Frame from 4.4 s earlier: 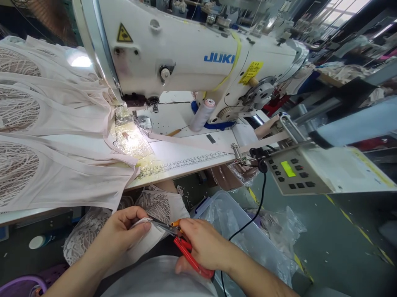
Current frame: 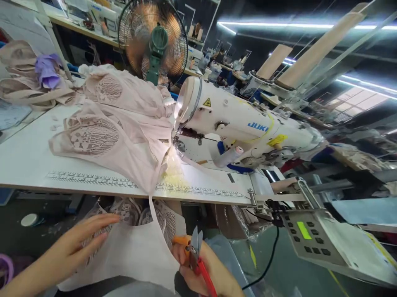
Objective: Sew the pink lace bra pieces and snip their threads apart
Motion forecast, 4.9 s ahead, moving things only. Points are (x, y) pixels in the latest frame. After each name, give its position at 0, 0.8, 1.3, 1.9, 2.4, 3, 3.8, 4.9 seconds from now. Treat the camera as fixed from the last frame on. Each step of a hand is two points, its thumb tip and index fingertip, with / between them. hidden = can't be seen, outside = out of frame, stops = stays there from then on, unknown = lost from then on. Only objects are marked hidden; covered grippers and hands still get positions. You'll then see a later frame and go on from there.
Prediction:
red and orange scissors: (195, 257) (169, 225) (169, 218) (193, 232) (199, 233) (195, 237) (233, 249) (196, 234)
pink lace bra: (127, 256) (117, 273) (119, 266) (155, 249) (155, 247) (156, 245) (166, 247) (147, 249)
left hand: (110, 231)/(120, 219) (140, 239)/(142, 253) (139, 243)/(143, 253) (174, 232)/(191, 234) (177, 225)/(173, 226) (176, 223)/(173, 235) unknown
right hand: (179, 274)/(186, 263) (168, 255)/(177, 232) (163, 244)/(174, 228) (184, 243)/(186, 235) (185, 230)/(193, 231) (183, 235)/(190, 235) (211, 240)/(216, 235) (180, 247)/(182, 236)

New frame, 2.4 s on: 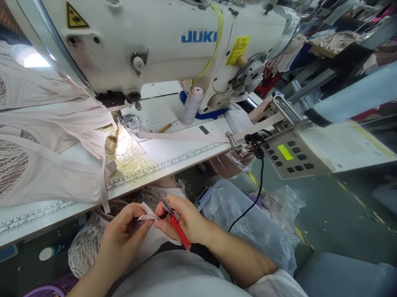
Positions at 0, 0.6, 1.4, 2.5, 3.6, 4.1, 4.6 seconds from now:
red and orange scissors: (172, 218) (170, 222) (208, 219) (167, 222) (167, 206) (170, 223) (183, 215)
pink lace bra: (146, 241) (143, 241) (151, 246) (134, 254) (124, 260) (128, 261) (145, 249)
left hand: (148, 220)/(145, 224) (145, 220)/(148, 232) unknown
right hand: (155, 225)/(166, 218) (155, 230)/(167, 222) (183, 222)/(187, 214) (144, 255)/(156, 229) (142, 247)/(150, 213) (143, 250)/(156, 225) (163, 233)/(174, 225)

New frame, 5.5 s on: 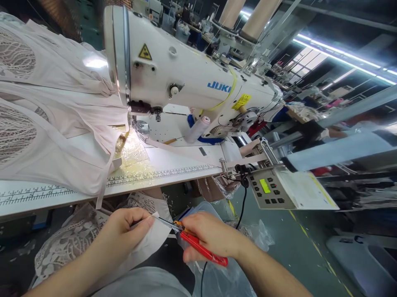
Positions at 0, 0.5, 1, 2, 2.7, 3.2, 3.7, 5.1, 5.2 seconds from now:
red and orange scissors: (182, 233) (183, 230) (182, 228) (184, 229) (209, 200) (250, 204) (188, 196) (161, 251) (159, 256)
pink lace bra: (140, 246) (141, 245) (132, 246) (134, 244) (140, 222) (23, 267) (65, 241) stops
pink lace bra: (37, 144) (37, 144) (37, 144) (37, 144) (37, 144) (37, 144) (37, 144) (127, 267) (124, 270)
left hand: (158, 217)/(149, 236) (157, 220)/(146, 238) (153, 218)/(148, 228) (157, 217)/(150, 225) (123, 243)/(128, 214) unknown
right hand: (179, 267)/(195, 240) (176, 250)/(195, 239) (174, 261)/(188, 228) (176, 249)/(194, 238) (176, 213)/(181, 206) (209, 198)/(214, 198) (173, 195)/(179, 198) unknown

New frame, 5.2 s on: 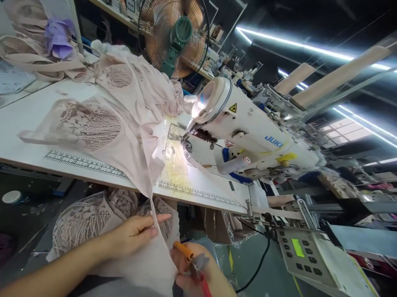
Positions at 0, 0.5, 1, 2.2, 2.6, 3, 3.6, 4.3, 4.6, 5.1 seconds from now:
red and orange scissors: (195, 266) (176, 221) (173, 220) (193, 233) (191, 235) (195, 241) (206, 239) (203, 232) (193, 230) (187, 221)
pink lace bra: (143, 266) (127, 270) (121, 270) (163, 243) (162, 242) (161, 239) (156, 237) (151, 245) (148, 242) (147, 235)
left hand: (159, 229)/(169, 219) (152, 234)/(133, 240) (150, 234)/(130, 241) (175, 219)/(175, 218) (178, 220)/(177, 224) (177, 216)/(171, 209) (170, 219)/(166, 214) unknown
right hand: (182, 286)/(179, 271) (174, 247)/(190, 226) (175, 246)/(189, 222) (185, 231)/(193, 235) (184, 234)/(189, 234) (188, 238)/(190, 237) (191, 234)/(193, 231) (191, 251)/(191, 237) (180, 258)/(181, 233) (172, 238)/(177, 224)

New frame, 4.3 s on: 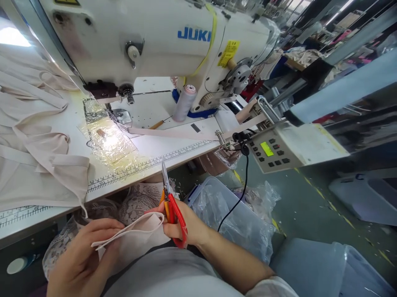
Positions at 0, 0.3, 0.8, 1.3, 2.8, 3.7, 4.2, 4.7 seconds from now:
red and orange scissors: (170, 202) (162, 206) (155, 201) (163, 217) (169, 220) (171, 219) (179, 224) (175, 214)
pink lace bra: (133, 243) (131, 241) (129, 235) (121, 238) (132, 240) (144, 235) (145, 236) (149, 238)
right hand: (160, 231)/(160, 215) (153, 243)/(151, 217) (140, 231)/(145, 211) (146, 229)/(159, 219) (158, 223)/(163, 219) (156, 233)/(169, 222) (160, 229)/(175, 226) (165, 242)/(177, 223)

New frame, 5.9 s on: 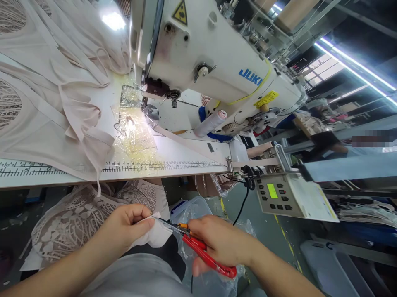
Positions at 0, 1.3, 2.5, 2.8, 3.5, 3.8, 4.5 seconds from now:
red and orange scissors: (187, 236) (186, 230) (189, 233) (188, 233) (189, 232) (200, 232) (163, 215)
pink lace bra: (149, 234) (145, 227) (147, 227) (149, 228) (150, 229) (148, 228) (129, 235)
left hand: (159, 221)/(149, 231) (160, 220)/(155, 224) (164, 221)/(157, 221) (163, 222)/(157, 222) (163, 222)/(157, 223) (164, 218)/(156, 221) (135, 213)/(138, 199)
right hand: (192, 262)/(201, 245) (181, 266)/(194, 236) (187, 270)/(200, 240) (184, 268)/(197, 239) (184, 256)/(198, 241) (171, 239)/(182, 230) (162, 219)/(166, 219)

